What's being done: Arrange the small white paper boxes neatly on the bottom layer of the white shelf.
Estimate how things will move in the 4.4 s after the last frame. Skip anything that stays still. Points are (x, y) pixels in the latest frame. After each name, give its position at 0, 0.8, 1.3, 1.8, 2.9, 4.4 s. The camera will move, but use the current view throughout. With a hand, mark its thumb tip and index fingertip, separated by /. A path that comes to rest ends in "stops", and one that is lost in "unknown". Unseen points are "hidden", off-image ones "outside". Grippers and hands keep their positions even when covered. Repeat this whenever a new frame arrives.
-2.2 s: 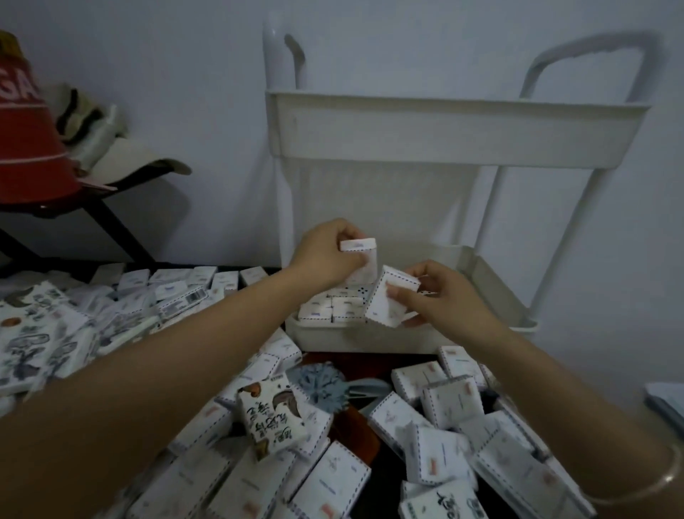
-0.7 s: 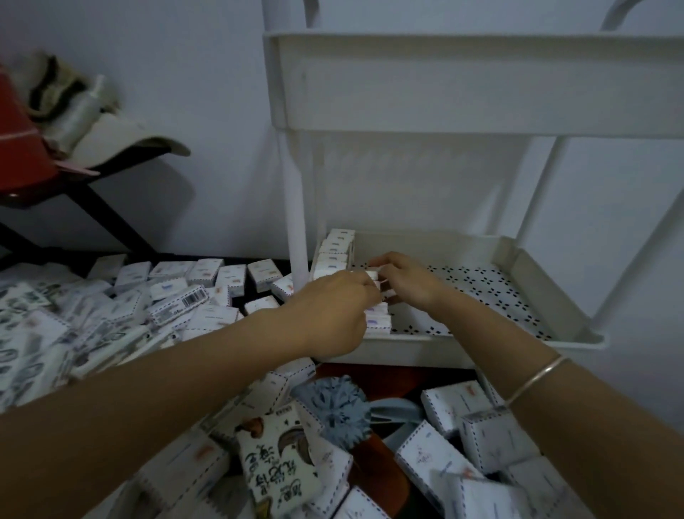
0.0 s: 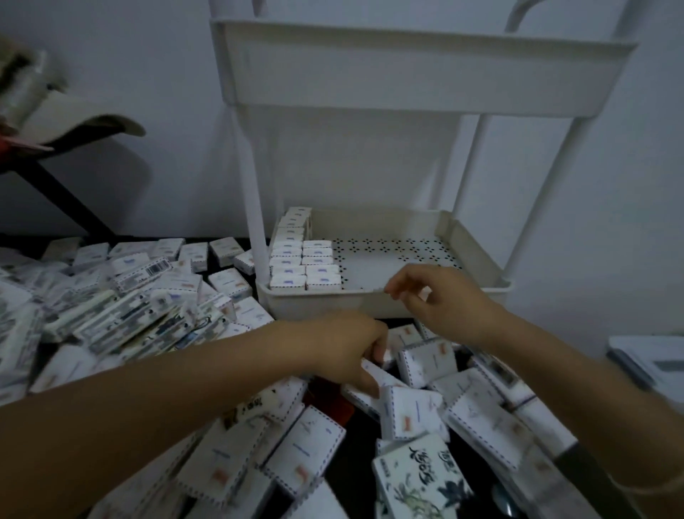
small white paper box: (379, 377) (340, 317) (335, 206) (326, 232) hidden (318, 238)
small white paper box: (427, 362) (411, 334) (387, 254) (379, 223) (338, 224) (319, 230)
small white paper box: (402, 339) (402, 339) (402, 339) (402, 339) (402, 339) (351, 325)
small white paper box: (432, 327) (432, 327) (432, 327) (432, 327) (432, 327) (412, 356)
left hand: (383, 390)/(383, 355) (340, 319)/(353, 302) (332, 207)/(335, 177) (315, 226)/(330, 215) (312, 246)/(337, 246) (356, 328)/(371, 302)
right hand: (403, 291)/(384, 291) (413, 321)/(402, 310) (390, 239)/(389, 246) (378, 232)/(379, 217) (328, 226)/(318, 229) (398, 358)/(404, 321)

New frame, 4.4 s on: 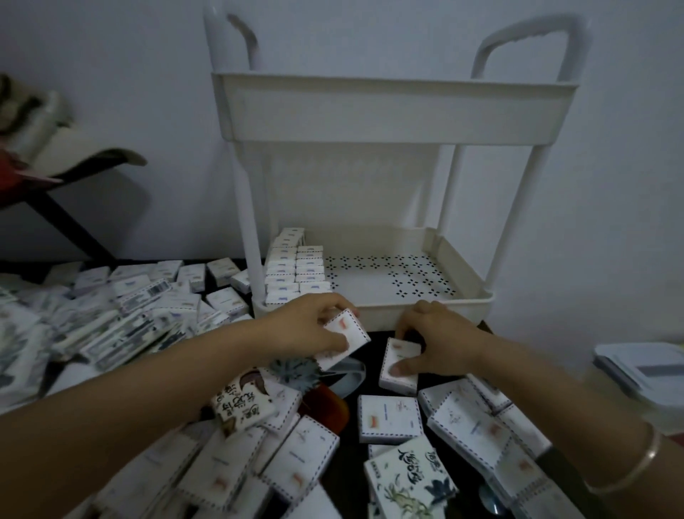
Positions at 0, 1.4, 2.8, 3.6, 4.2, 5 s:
small white paper box: (342, 337) (321, 244) hidden (313, 243) stops
small white paper box: (401, 365) (358, 221) (310, 242) (313, 238) stops
small white paper box: hidden hidden hidden (454, 334) (449, 339) (407, 358)
small white paper box: (488, 392) (488, 392) (488, 392) (488, 392) (473, 362) (452, 324)
left hand: (347, 340)/(361, 315) (308, 236)/(319, 227) (344, 284)/(323, 249) (414, 320)/(419, 324) (422, 349)/(441, 343) (416, 369)/(419, 328)
right hand: (388, 368)/(394, 333) (355, 213)/(364, 202) (315, 239)/(319, 244) (407, 254)/(390, 251) (472, 367)/(486, 354) (463, 319)/(447, 303)

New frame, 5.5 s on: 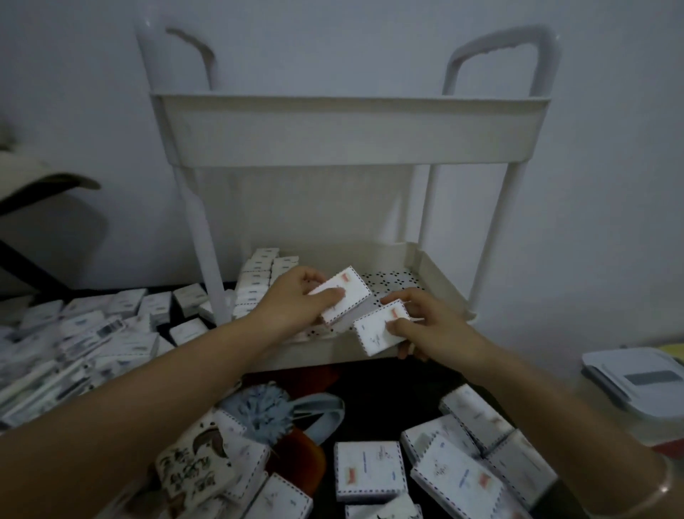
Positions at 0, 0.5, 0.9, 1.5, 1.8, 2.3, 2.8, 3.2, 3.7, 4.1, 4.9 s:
small white paper box: (342, 294) (323, 254) (302, 212) (297, 250) (297, 262) (293, 259) (288, 255) stops
small white paper box: (383, 326) (348, 265) (344, 252) (328, 236) (310, 233) (290, 245) (290, 250) stops
small white paper box: (431, 437) (431, 437) (431, 437) (431, 437) (431, 437) (431, 437) (431, 437) (431, 437) (431, 437) (423, 432) (382, 366)
small white paper box: (454, 476) (454, 476) (454, 476) (454, 476) (454, 476) (454, 476) (454, 476) (454, 476) (454, 476) (450, 484) (447, 373)
left hand: (341, 287)/(331, 278) (339, 248)/(339, 263) (298, 215)/(293, 211) (284, 249)/(295, 238) (285, 264)/(295, 249) (291, 272)/(288, 251) (296, 284)/(263, 261) (308, 281)/(287, 253) (425, 442)/(423, 421) (417, 423)/(427, 400) (383, 363)/(380, 338)
right hand: (389, 318)/(381, 303) (354, 261)/(339, 245) (347, 245)/(350, 225) (328, 234)/(329, 218) (306, 236)/(309, 220) (297, 250)/(289, 245) (299, 254)/(301, 268) (308, 257)/(303, 252) (438, 361)/(427, 358) (438, 469)/(434, 430) (443, 371)/(432, 346)

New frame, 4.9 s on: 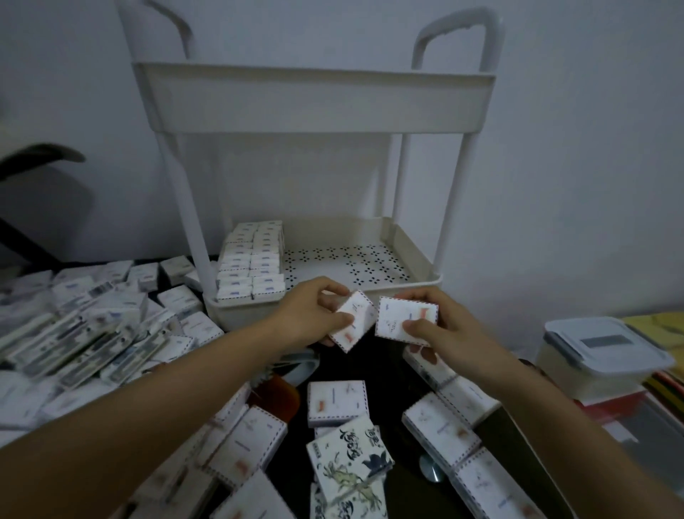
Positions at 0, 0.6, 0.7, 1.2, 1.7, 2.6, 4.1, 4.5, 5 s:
small white paper box: (353, 320) (302, 263) (306, 256) (307, 274) (306, 288) stops
small white paper box: (406, 320) (348, 253) (346, 252) (347, 249) (316, 258) (300, 276) stops
small white paper box: (338, 401) (338, 401) (338, 401) (338, 401) (338, 401) (340, 399) (300, 237) (300, 264) (295, 270)
small white paper box: (440, 428) (440, 428) (440, 428) (440, 428) (440, 428) (440, 428) (358, 317) (344, 261) (302, 236)
left hand: (353, 317)/(351, 295) (296, 257)/(302, 254) (300, 265)/(306, 245) (308, 273)/(324, 250) (305, 287)/(315, 276) (340, 411)/(346, 376) (290, 236)/(301, 214) (294, 266)/(309, 247) (277, 270)/(310, 262)
right hand: (404, 319)/(394, 299) (351, 247)/(344, 240) (347, 242)/(343, 245) (345, 252)/(345, 245) (309, 265)/(310, 256) (319, 275)/(315, 264) (364, 314)/(363, 302) (358, 243)/(351, 245) (295, 233)/(303, 227)

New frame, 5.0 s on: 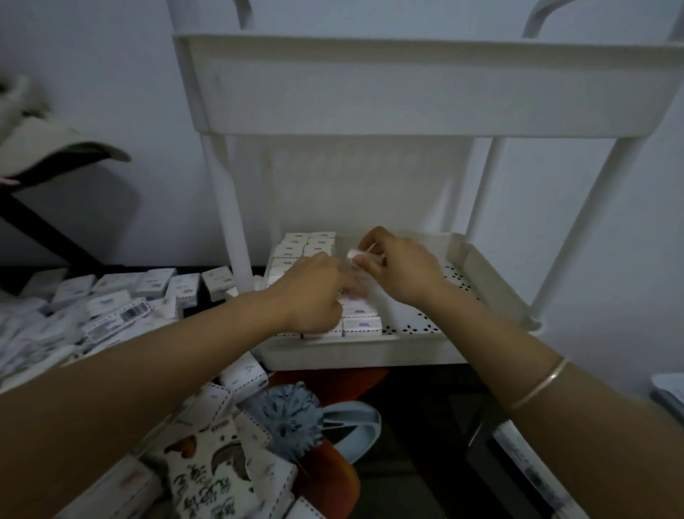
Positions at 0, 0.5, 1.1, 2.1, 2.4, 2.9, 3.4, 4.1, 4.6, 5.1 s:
small white paper box: (363, 258) (346, 289) (351, 286) stops
small white paper box: outside outside outside (318, 369) (346, 311) (379, 246) (360, 274) (349, 278) stops
small white paper box: outside outside outside outside (414, 403) (417, 277) (408, 260) (356, 260) (351, 268) (351, 268)
left hand: (331, 299)/(370, 290) (347, 375)/(364, 380) outside/(330, 498) (313, 376)/(324, 339) (339, 324)/(342, 290) (383, 247)/(377, 225) (360, 273)/(367, 253) (338, 263)/(354, 258) (406, 321)/(424, 332) (526, 444)/(564, 424)
right hand: (354, 253)/(363, 245) (349, 277)/(346, 285) (332, 363)/(317, 348) outside/(335, 441) (397, 373)/(397, 348) (414, 261)/(417, 252) (408, 250)/(415, 233) (347, 263)/(342, 259) (401, 258)/(389, 258) (572, 412)/(554, 401)

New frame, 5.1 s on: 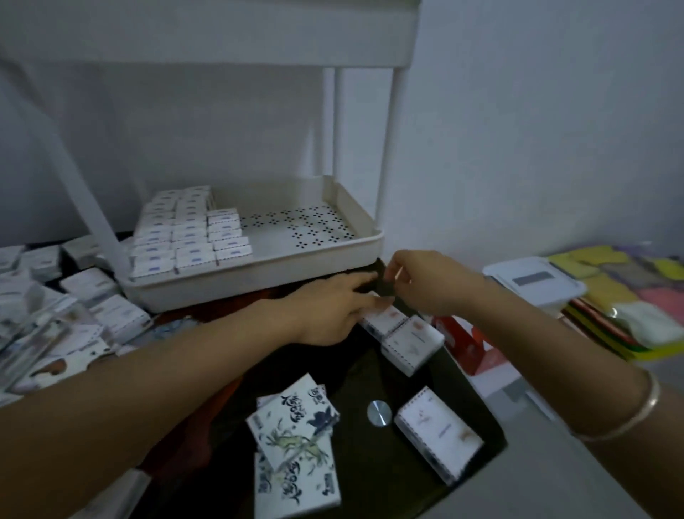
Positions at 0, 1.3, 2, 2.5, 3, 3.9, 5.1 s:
small white paper box: (383, 319) (269, 227) (223, 196) (229, 210) (221, 207) stops
small white paper box: (413, 344) (335, 293) (262, 185) (241, 175) (226, 196) (213, 205) (213, 205)
small white paper box: (438, 433) (438, 433) (438, 433) (438, 433) (438, 433) (438, 433) (368, 401)
left hand: (367, 312)/(393, 293) (267, 226)/(271, 209) (219, 196)/(222, 183) (219, 209)/(221, 210) (201, 205)/(209, 199) (246, 234)/(262, 236) (294, 414)/(301, 367)
right hand: (390, 280)/(383, 278) (339, 286)/(335, 268) (261, 185)/(277, 178) (224, 177)/(257, 172) (224, 175)/(230, 201) (289, 209)/(275, 207) (353, 402)/(364, 350)

